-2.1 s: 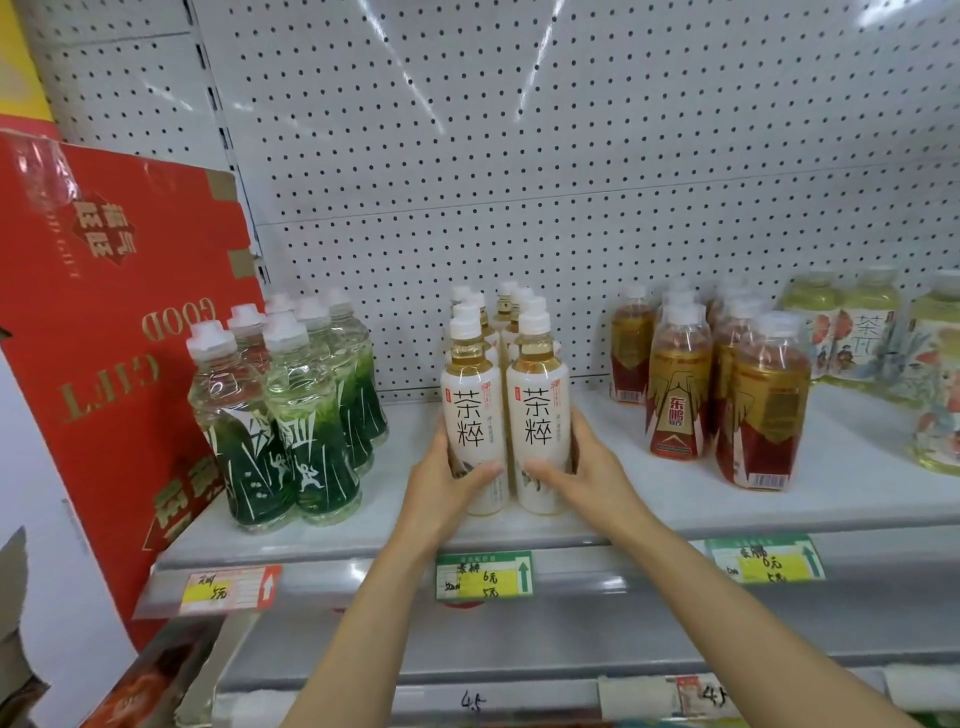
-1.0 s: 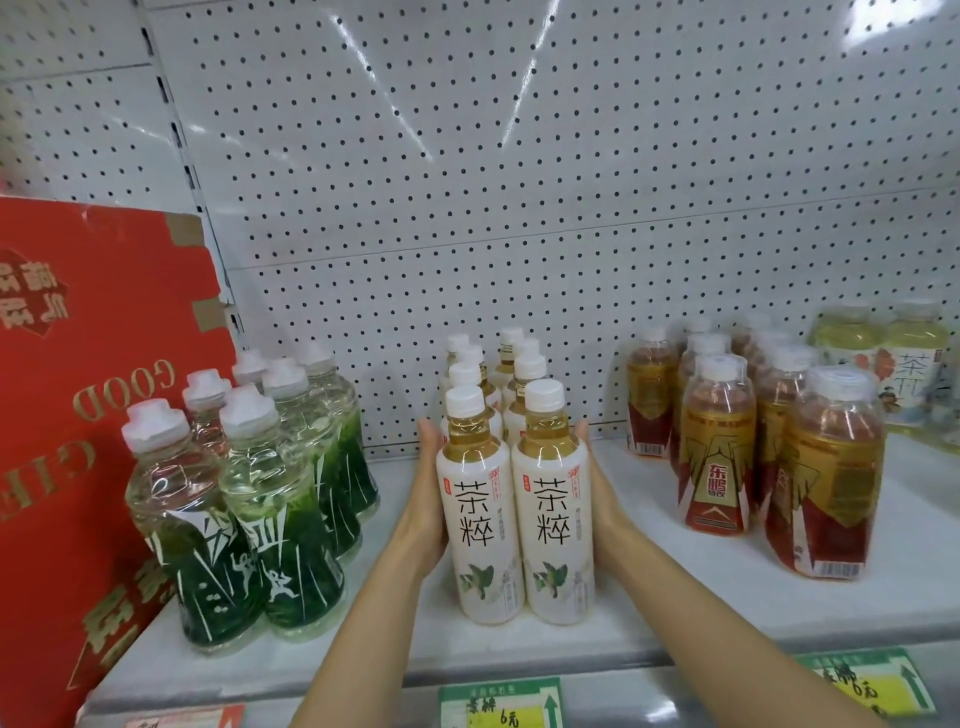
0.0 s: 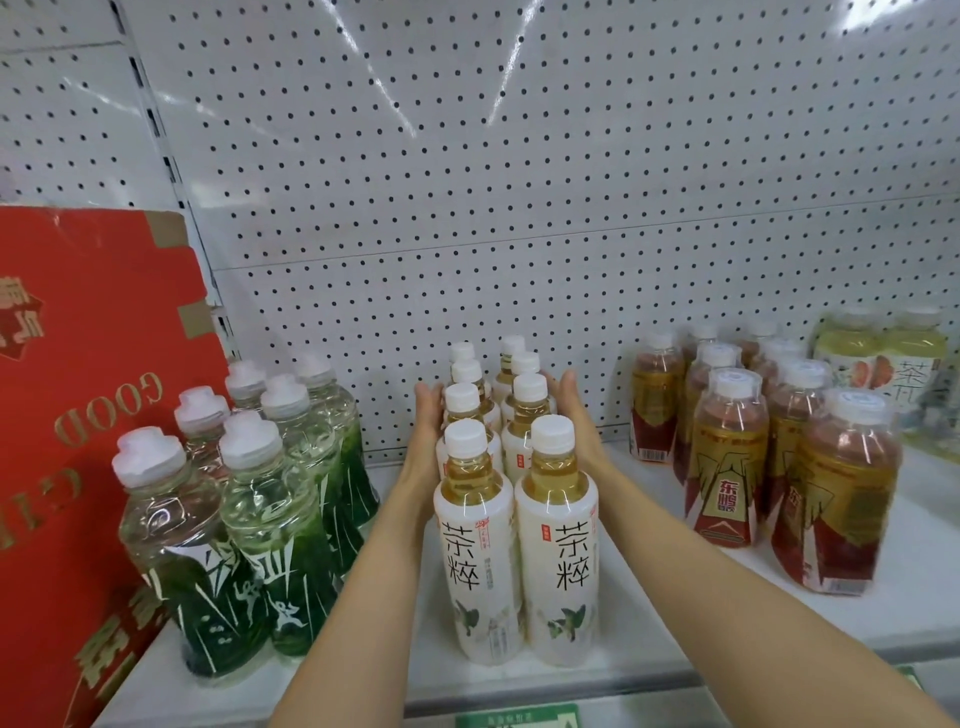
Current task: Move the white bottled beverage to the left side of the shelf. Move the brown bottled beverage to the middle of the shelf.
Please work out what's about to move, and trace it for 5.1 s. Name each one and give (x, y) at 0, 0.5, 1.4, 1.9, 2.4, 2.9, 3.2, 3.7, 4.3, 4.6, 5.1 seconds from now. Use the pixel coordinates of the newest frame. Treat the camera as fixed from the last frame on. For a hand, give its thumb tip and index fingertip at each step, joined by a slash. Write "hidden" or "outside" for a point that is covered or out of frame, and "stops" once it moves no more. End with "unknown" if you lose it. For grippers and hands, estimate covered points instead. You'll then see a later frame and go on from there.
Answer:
white-label tea bottle: (478, 548) (478, 548) (471, 540) (471, 530) (457, 525) stops
white-label tea bottle: (558, 545) (558, 545) (554, 542) (550, 538) (559, 525) stops
brown energy drink bottle: (727, 461) (727, 461) (727, 461) (727, 461) (727, 461) (732, 463) (732, 466) (680, 471) (654, 418) stops
brown energy drink bottle: (837, 495) (837, 495) (837, 495) (837, 495) (837, 495) (866, 499) (882, 502) outside outside stops
brown energy drink bottle: (792, 420) (792, 420) (792, 420) (792, 420) (792, 420) (792, 420) (792, 420) (792, 420) (792, 420) (792, 420) (799, 454)
brown energy drink bottle: hidden hidden hidden hidden hidden hidden hidden (770, 436) (770, 436) (725, 428) (674, 434)
left hand: (432, 378)/(468, 403) (435, 502)/(407, 448) (534, 613)/(452, 492) (520, 603)/(473, 504) (658, 611)/(632, 557) (781, 448)/(676, 405) (771, 457)/(703, 418) (702, 453)/(648, 422) (746, 353)/(713, 300) (742, 375)/(710, 335) (684, 385)/(654, 341)
right hand: (564, 372)/(535, 376) (597, 510)/(615, 438) (537, 591)/(577, 466) (536, 576)/(555, 493) (751, 602)/(769, 548) (821, 514)/(897, 424) (814, 497)/(891, 401) (902, 459)/outside (886, 418)/(939, 340) (835, 385)/(838, 321) (787, 415)/(778, 348)

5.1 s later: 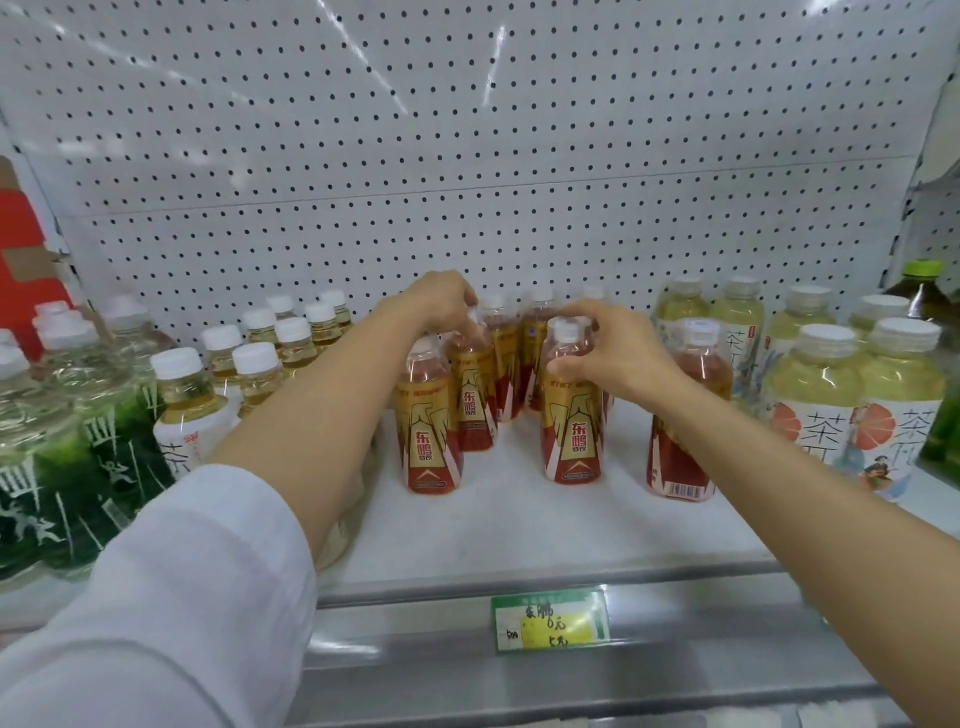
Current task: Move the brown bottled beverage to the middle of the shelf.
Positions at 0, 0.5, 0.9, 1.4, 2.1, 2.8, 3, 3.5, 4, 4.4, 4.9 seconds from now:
brown energy drink bottle: (571, 405) (480, 451) (424, 451) (415, 452) (394, 455) stops
brown energy drink bottle: (473, 386) (467, 329) (467, 329) (467, 329) (467, 329) (467, 329) (467, 329) (467, 329) (467, 329) (475, 343) (473, 342)
brown energy drink bottle: hidden (579, 357) (577, 391) (563, 394) (464, 453) stops
brown energy drink bottle: (538, 348) (538, 348) (538, 348) (538, 348) (538, 348) (545, 338) (545, 340) (560, 352) (570, 363) stops
brown energy drink bottle: hidden hidden hidden (595, 355) (595, 355) (595, 355) (595, 355) (595, 355) (595, 355) (605, 340) (618, 339)
left hand: (485, 340)/(476, 299) (504, 443)/(462, 331) (453, 449)/(400, 338) (435, 445)/(393, 334) (404, 443)/(378, 335) (500, 304)/(501, 286) (492, 315)/(501, 293) (501, 326)/(531, 311) (502, 331)/(535, 309) (477, 331)/(478, 311) (467, 337)/(451, 319)
right hand: (549, 365)/(557, 304) (447, 392)/(457, 335) (544, 347)/(568, 296) (536, 365)/(565, 303) (426, 433)/(448, 340) (538, 310)/(540, 291) (535, 313)/(537, 293) (542, 317)/(556, 300) (555, 314)/(554, 294) (596, 302)/(597, 272) (611, 304)/(619, 287)

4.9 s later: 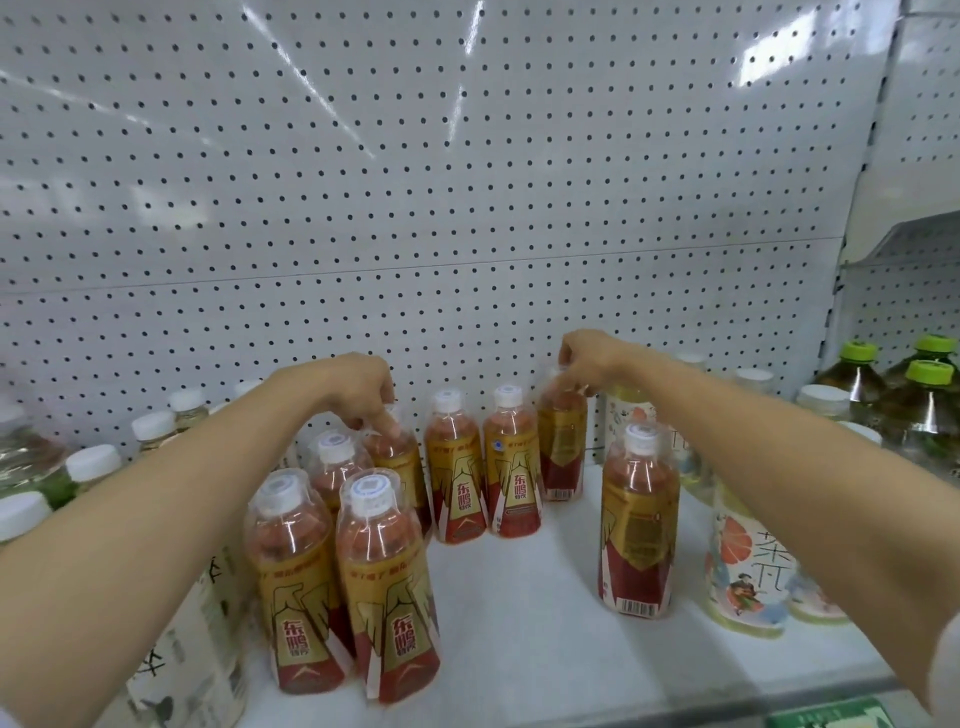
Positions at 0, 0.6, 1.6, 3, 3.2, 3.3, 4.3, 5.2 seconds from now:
brown energy drink bottle: (339, 465) (339, 465) (339, 465) (339, 465) (339, 465) (339, 465) (339, 465) (353, 501)
brown energy drink bottle: (639, 521) (639, 521) (639, 521) (582, 563) (570, 549) (567, 547) (521, 469) (521, 469)
brown energy drink bottle: (297, 585) (297, 585) (297, 585) (297, 585) (297, 585) (297, 585) (299, 580) (269, 632)
brown energy drink bottle: (387, 588) (387, 588) (387, 588) (454, 570) (465, 560) (469, 558) (440, 479) (440, 479)
brown energy drink bottle: (454, 468) (454, 468) (468, 509) (476, 472) hidden hidden hidden hidden
brown energy drink bottle: (562, 435) (561, 512) (567, 548) (568, 700) (568, 700) (568, 700) hidden hidden
left hand: (401, 432)/(387, 407) (403, 437)/(395, 412) (487, 435)/(439, 433) (486, 612)/(433, 548) (496, 605)/(450, 542) (499, 599)/(457, 540) (371, 626)/(244, 585) (334, 669)/(201, 604)
right hand: (557, 388)/(566, 367) (555, 433)/(532, 406) (568, 426)/(515, 409) (564, 609)/(593, 532) (552, 615)/(576, 536) (544, 610)/(568, 530) (502, 622)/(521, 554) (320, 552)/(366, 476)

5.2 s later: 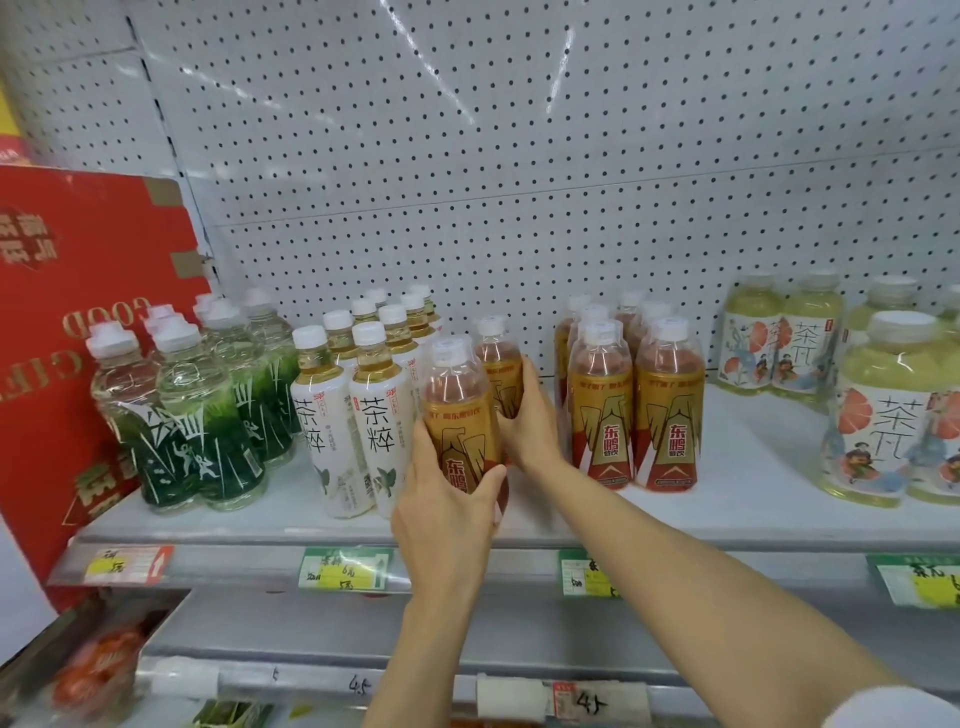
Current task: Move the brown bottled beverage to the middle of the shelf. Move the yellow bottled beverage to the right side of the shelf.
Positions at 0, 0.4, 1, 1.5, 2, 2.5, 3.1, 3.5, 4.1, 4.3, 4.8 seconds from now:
brown energy drink bottle: (499, 375) (529, 421) (704, 432) (688, 433) (673, 433) (663, 436) (657, 440) (659, 436) (657, 438) (648, 435) (645, 430)
brown energy drink bottle: (462, 428) (415, 429) (618, 418) (601, 429) (599, 431) (596, 435) (588, 442) (590, 436) (584, 433) (578, 432) (572, 432)
left hand: (505, 460)/(418, 405) (466, 452)/(367, 407) (663, 459)/(588, 398) (630, 494)/(588, 423) (576, 401)/(522, 378) (555, 376)/(600, 381) (542, 351)/(595, 367) (546, 353)/(572, 347) (622, 474)/(542, 357) (618, 478)/(549, 367) (617, 496)/(547, 385)
right hand: (477, 407)/(511, 356) (508, 444)/(554, 373) (683, 469)/(721, 378) (686, 490)/(700, 413) (731, 401)/(735, 371) (694, 372)/(635, 385) (673, 355)/(631, 378) (682, 328)/(630, 356) (700, 340)/(644, 358) (695, 372)/(629, 384) (638, 442)/(679, 378)

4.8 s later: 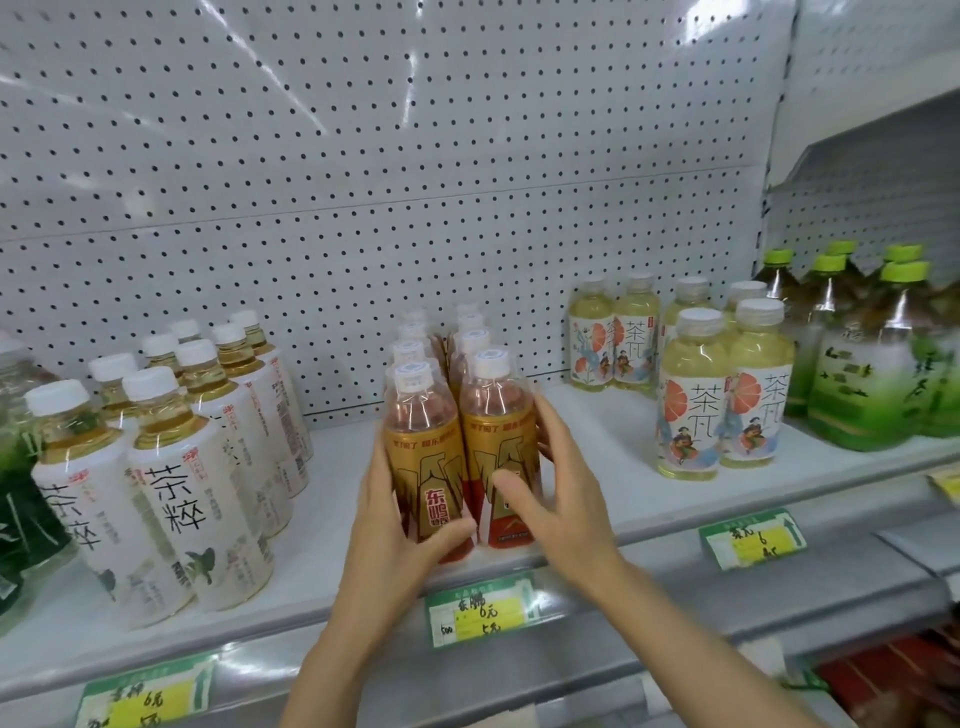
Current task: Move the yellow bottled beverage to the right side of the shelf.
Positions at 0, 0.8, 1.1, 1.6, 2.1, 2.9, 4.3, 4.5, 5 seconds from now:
brown energy drink bottle: (501, 447) (481, 442) stops
brown energy drink bottle: (427, 462) (398, 467) stops
yellow tea bottle: (691, 396) (691, 396) (697, 393) (647, 393) (620, 373) (630, 302) stops
yellow tea bottle: (754, 386) (754, 386) (761, 383) (745, 385) (665, 369) (650, 313) stops
yellow tea bottle: (686, 300) (686, 300) (686, 300) (686, 300) (686, 300) (685, 342) (609, 383) (612, 394) (604, 396)
yellow tea bottle: (742, 296) (742, 296) (742, 296) (742, 296) (742, 296) (740, 353) (722, 370) (725, 368) (731, 366)
left hand: (481, 523)/(396, 415) (708, 401)/(638, 340) (756, 399)/(661, 336) (679, 406)/(609, 341) (640, 397)/(590, 333) (703, 285)/(682, 256) (649, 294)/(605, 282) (656, 314)/(610, 299) (649, 324)/(622, 308)
right hand: (492, 464)/(527, 390) (786, 417)/(798, 377) (765, 404)/(802, 338) (714, 412)/(764, 338) (642, 387)/(681, 335) (723, 332)/(748, 280) (686, 373)/(701, 291) (685, 374)/(712, 286) (685, 373)/(717, 284)

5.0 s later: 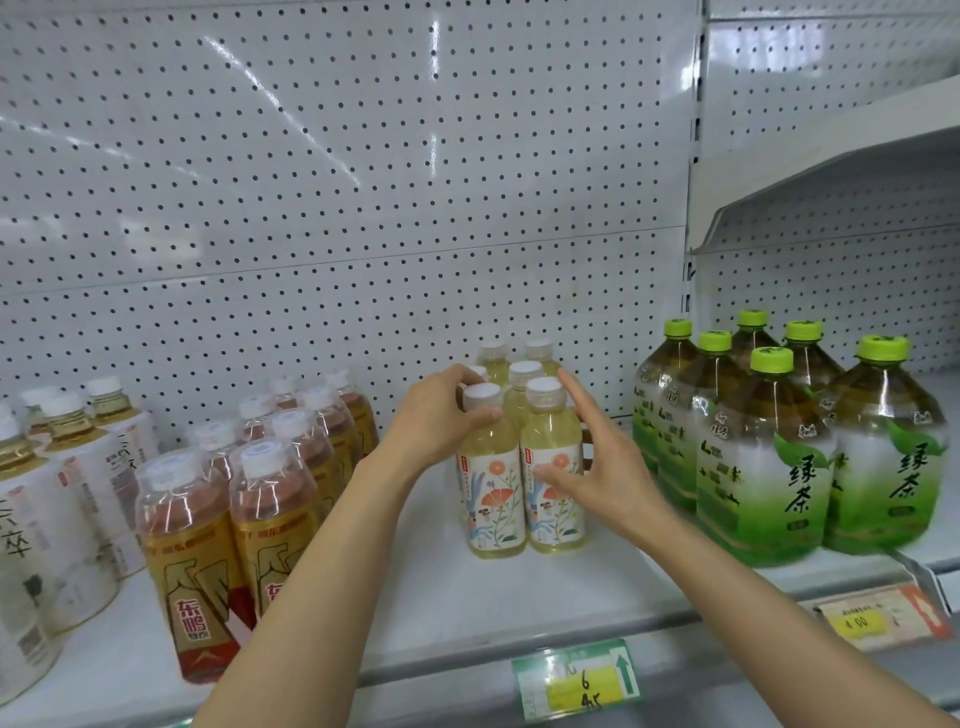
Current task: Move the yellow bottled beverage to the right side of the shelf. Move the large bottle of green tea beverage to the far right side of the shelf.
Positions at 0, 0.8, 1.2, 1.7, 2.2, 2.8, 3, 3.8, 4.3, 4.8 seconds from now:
yellow tea bottle: (490, 473) (494, 494) stops
yellow tea bottle: (552, 465) (549, 439) stops
yellow tea bottle: (494, 362) (495, 373) (473, 341) (416, 244) (467, 436) (510, 516) stops
yellow tea bottle: (540, 354) (540, 354) (538, 360) (578, 300) (629, 425) (584, 513) stops
left hand: (499, 406)/(482, 384) (503, 355)/(490, 340) (476, 295)/(466, 286) (382, 148)/(391, 129) (442, 300)/(464, 311) (495, 402)/(508, 397) (528, 505)/(468, 438) (457, 442)/(478, 422) (424, 384)/(446, 388) (431, 407)/(479, 401)
right hand: (534, 463)/(562, 366) (547, 359)/(556, 332) (530, 359)/(536, 342) (575, 242)/(581, 216) (616, 334)/(609, 301) (565, 441)/(566, 389) (571, 532)/(589, 443) (606, 434)/(562, 420) (602, 382)/(564, 388) (603, 396)/(557, 411)

